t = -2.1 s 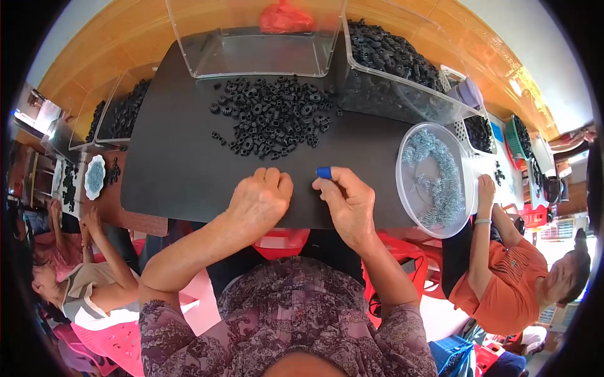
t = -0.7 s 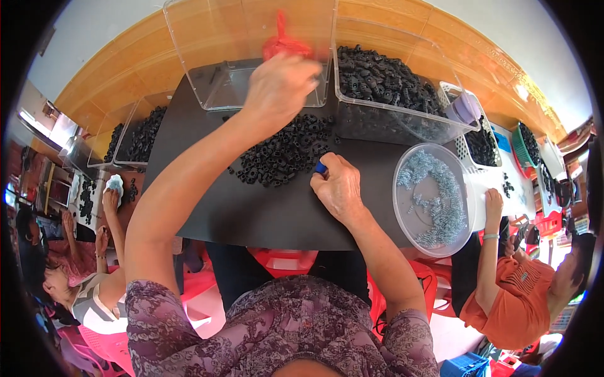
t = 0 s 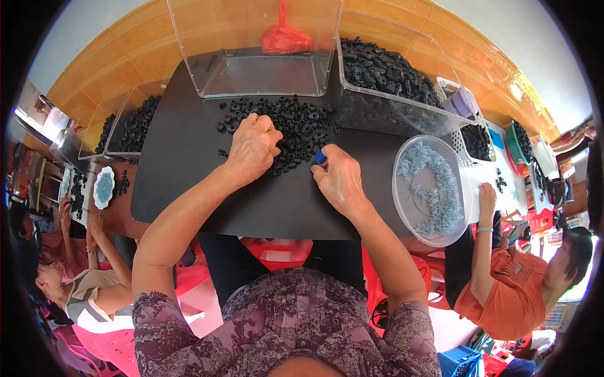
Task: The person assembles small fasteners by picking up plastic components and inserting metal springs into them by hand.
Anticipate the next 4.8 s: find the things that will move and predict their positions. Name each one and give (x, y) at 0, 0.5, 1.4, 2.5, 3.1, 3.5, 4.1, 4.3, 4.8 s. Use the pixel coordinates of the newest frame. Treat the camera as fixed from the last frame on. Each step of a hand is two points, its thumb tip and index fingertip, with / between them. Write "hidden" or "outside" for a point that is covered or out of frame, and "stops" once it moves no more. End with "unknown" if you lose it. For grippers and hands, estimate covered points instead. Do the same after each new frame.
black plastic fastener housing: hidden hidden (267, 133) (298, 220) (296, 222) (289, 209) (298, 210) (315, 213) (324, 217)
small black plastic plunger: hidden (313, 172) (313, 172) (313, 172) (313, 172) (313, 171) (314, 206) (325, 213) (334, 219)
left hand: (274, 150)/(277, 141) (278, 156)/(281, 144) (268, 140)/(271, 130) (297, 228)/(300, 216) (299, 227)/(302, 215) (288, 213)/(291, 203) (297, 213)/(301, 203) (315, 215)/(318, 205) (322, 219)/(322, 211)
right hand: (317, 165)/(324, 158) (342, 192)/(348, 183) (414, 201)/(415, 199) (310, 221)/(314, 215) (305, 217)/(309, 220) (316, 176)/(321, 169) (320, 209)/(324, 200) (330, 214)/(331, 207) (337, 218)/(344, 215)

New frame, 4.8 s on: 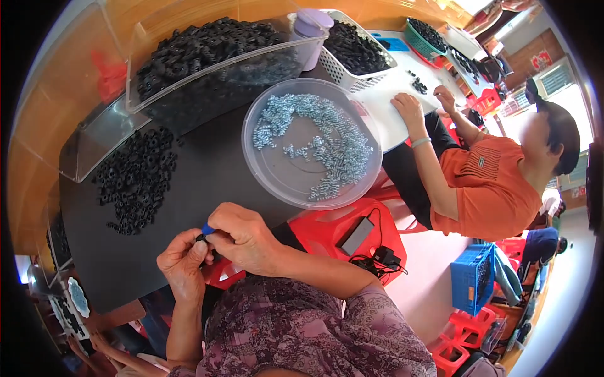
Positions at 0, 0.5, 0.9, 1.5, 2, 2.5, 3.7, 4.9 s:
left hand: (203, 241)/(201, 232) (205, 239)/(206, 228) (200, 242)/(199, 232) (199, 238)/(197, 228) (181, 242)/(179, 227) (185, 236)/(182, 227) (101, 198)/(98, 184) (121, 194)/(119, 190)
right hand: (213, 233)/(214, 229) (215, 233)/(213, 230) (209, 234)/(207, 231) (207, 233)/(204, 226) (211, 223)/(207, 214) (212, 225)/(208, 218) (310, 156)/(316, 150) (280, 148)/(282, 144)

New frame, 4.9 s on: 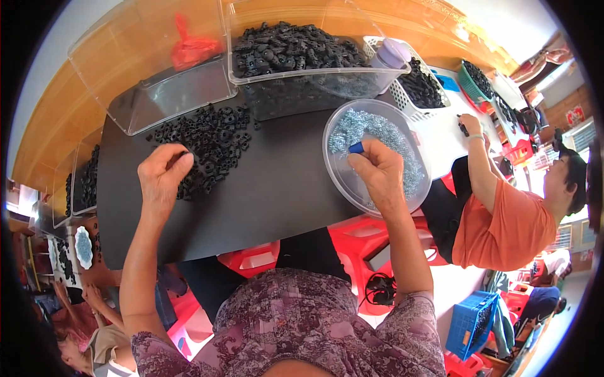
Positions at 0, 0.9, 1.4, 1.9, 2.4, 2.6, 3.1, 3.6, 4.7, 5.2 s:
black plastic fastener housing: (183, 154) hidden hidden hidden hidden hidden hidden (227, 197) (237, 216) (224, 224)
small metal spring: hidden (354, 159) (301, 175) (264, 196) (260, 193) (260, 182) (262, 174) (255, 187) (244, 215) hidden
small metal spring: hidden hidden hidden hidden hidden (247, 180) (237, 177) (232, 180) stops
left hand: (187, 157)/(184, 152) (283, 188)/(287, 181) (299, 179)/(302, 172) (256, 196)/(261, 200) (250, 193)/(252, 199) (242, 184)/(244, 185) (229, 176)/(226, 171) (226, 197)/(231, 187) (245, 223)/(240, 210) (250, 238)/(245, 226)
right hand: (356, 157)/(357, 154) (359, 149)/(357, 154) (308, 163)/(303, 164) (269, 186)/(266, 178) (268, 193)/(267, 178) (270, 184)/(270, 171) (270, 174)/(272, 164) (263, 186)/(262, 179) (249, 209)/(248, 202) (247, 224)/(247, 221)

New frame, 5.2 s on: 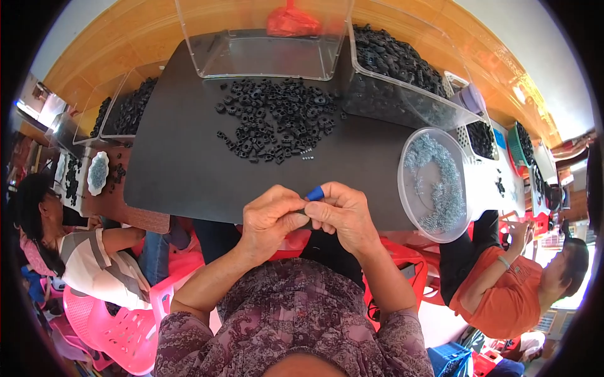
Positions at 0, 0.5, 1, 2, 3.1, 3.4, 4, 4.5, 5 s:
black plastic fastener housing: (284, 197) (268, 201) (268, 199) (290, 205) (295, 215) (295, 214) (291, 208) (283, 201) hidden
left hand: (307, 220)/(307, 206) (274, 209)/(272, 196) (272, 205)/(272, 195) (294, 211)/(295, 200) (300, 221)/(299, 209) (297, 220)/(299, 209) (293, 216)/(297, 207) (288, 207)/(287, 198) (276, 202)/(274, 197)
right hand: (309, 205)/(308, 202) (279, 170)/(288, 162) (291, 167)/(296, 169) (306, 206)/(304, 196) (305, 217)/(311, 215) (306, 215)/(312, 212) (308, 210)/(307, 207) (305, 209)/(299, 198) (323, 200)/(320, 190)

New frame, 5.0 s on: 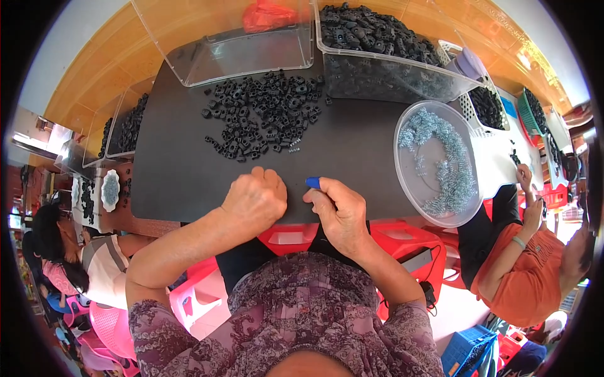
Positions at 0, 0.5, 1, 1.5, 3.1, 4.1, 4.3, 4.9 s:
small metal spring: (293, 150) (293, 150) hidden hidden (284, 185) hidden hidden hidden
black plastic fastener housing: hidden hidden hidden hidden (267, 177) (286, 198) (288, 199) (292, 200)
left hand: (270, 199)/(267, 194) (273, 202)/(269, 195) (266, 117)/(261, 106) (309, 19)/(311, 3) (261, 167)/(270, 165) (277, 191)/(281, 188) (281, 192)/(283, 188) (291, 203)/(294, 192)
right hand: (315, 193)/(312, 182) (310, 179)/(309, 173) (306, 162)/(302, 156) (301, 156)/(305, 154) (294, 192)/(296, 188) (299, 200)/(300, 205) (298, 197)/(301, 205) (299, 191)/(304, 203)

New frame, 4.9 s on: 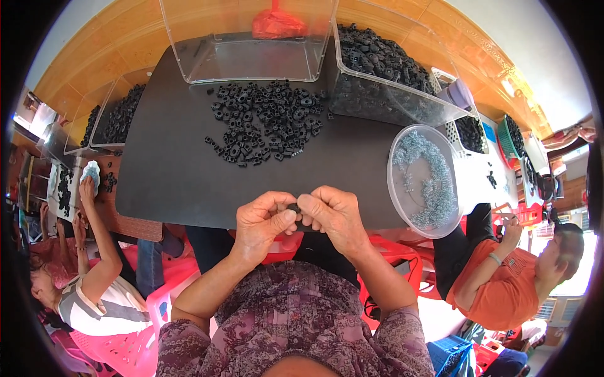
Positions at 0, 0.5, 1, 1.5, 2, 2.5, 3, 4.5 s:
black plastic fastener housing: (293, 207) (280, 205) (277, 204) (275, 203) (287, 207) (289, 214) (289, 212) hidden
small black plastic plunger: hidden hidden hidden (293, 188) (297, 204) (297, 212) (295, 211) hidden
left hand: (293, 210)/(296, 200) (278, 208)/(280, 198) (275, 209)/(278, 198) (274, 206)/(275, 199) (284, 211)/(288, 199) (289, 215)/(292, 208) (291, 214)/(294, 208) (271, 187)/(273, 175)
right hand: (302, 199)/(305, 211) (287, 163)/(289, 156) (283, 174)/(287, 172) (298, 190)/(305, 186) (303, 208)/(302, 198) (303, 212)/(304, 207) (304, 209)/(305, 208) (304, 162)/(300, 156)

